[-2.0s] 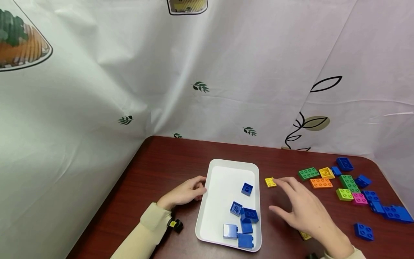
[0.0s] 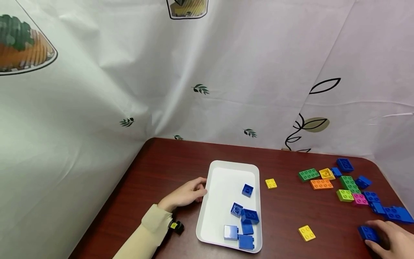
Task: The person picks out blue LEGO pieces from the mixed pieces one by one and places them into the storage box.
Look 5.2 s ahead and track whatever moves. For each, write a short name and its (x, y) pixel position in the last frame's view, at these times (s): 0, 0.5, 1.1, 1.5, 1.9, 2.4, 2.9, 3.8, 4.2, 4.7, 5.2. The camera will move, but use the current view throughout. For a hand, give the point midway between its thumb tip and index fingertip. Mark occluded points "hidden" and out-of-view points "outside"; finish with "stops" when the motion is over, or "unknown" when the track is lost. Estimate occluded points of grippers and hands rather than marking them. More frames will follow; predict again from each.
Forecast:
blue six-stud brick: (356, 227) (351, 223) (303, 200) (277, 195) (256, 197) (250, 200) stops

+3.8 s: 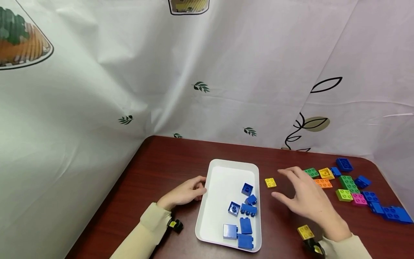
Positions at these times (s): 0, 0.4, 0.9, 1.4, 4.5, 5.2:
smooth-sided blue brick: (403, 214) (403, 214) hidden hidden (340, 201) (330, 197)
blue square brick: (371, 196) (371, 196) (371, 196) (371, 196) (330, 198) (321, 194)
small narrow blue brick: (376, 207) (376, 207) hidden hidden (333, 211) (331, 212)
pink brick: (359, 199) (359, 199) (359, 199) (359, 199) (320, 201) (314, 201)
lime green brick: (344, 195) (344, 195) (344, 195) (344, 195) (316, 191) (309, 189)
right hand: (275, 185) (304, 178) (343, 180) (369, 187) (341, 208) (329, 202)

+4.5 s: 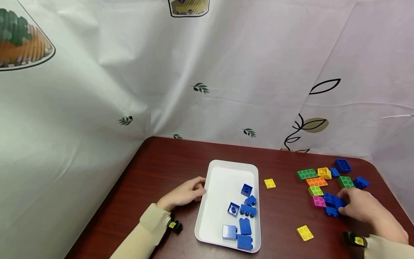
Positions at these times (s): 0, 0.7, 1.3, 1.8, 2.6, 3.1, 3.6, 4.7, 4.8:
smooth-sided blue brick: (339, 202) (329, 198) (316, 191) (283, 192) (250, 213) (242, 223) stops
blue square brick: (329, 199) (320, 194) hidden hidden (312, 192) stops
lime green brick: (315, 191) (308, 189) (301, 188) stops
right hand: (340, 209) (328, 203) (312, 194) (280, 195) (243, 220) (238, 219) (255, 204) (304, 194) (305, 194)

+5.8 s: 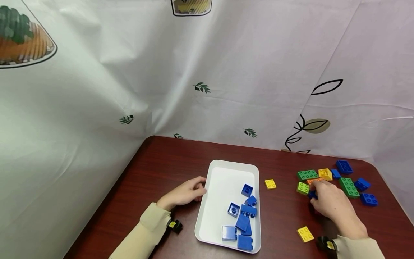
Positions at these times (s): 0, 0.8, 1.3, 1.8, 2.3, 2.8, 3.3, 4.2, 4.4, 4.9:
blue square brick: (312, 194) (309, 190) (281, 193) (258, 208) (243, 218) (212, 219) stops
right hand: (312, 199) (306, 194) (278, 198) (252, 214) (236, 227) (237, 223) (255, 207) (313, 202) (317, 207) (330, 217)

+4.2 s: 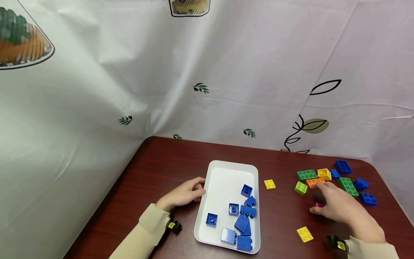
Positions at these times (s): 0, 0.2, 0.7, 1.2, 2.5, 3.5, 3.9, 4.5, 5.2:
small narrow blue brick: hidden hidden (333, 212) hidden (256, 210) (228, 219) stops
right hand: (312, 202) (316, 207) (329, 217) unknown

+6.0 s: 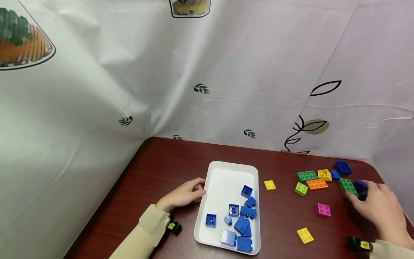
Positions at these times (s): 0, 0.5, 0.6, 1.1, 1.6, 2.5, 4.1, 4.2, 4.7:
blue six-stud brick: (364, 196) (364, 196) (366, 200) (364, 198) (334, 184) (265, 197) (236, 209) stops
right hand: (363, 193) (368, 202) (369, 204) (364, 204) (329, 183) (259, 201) (237, 209) (240, 207) (264, 190)

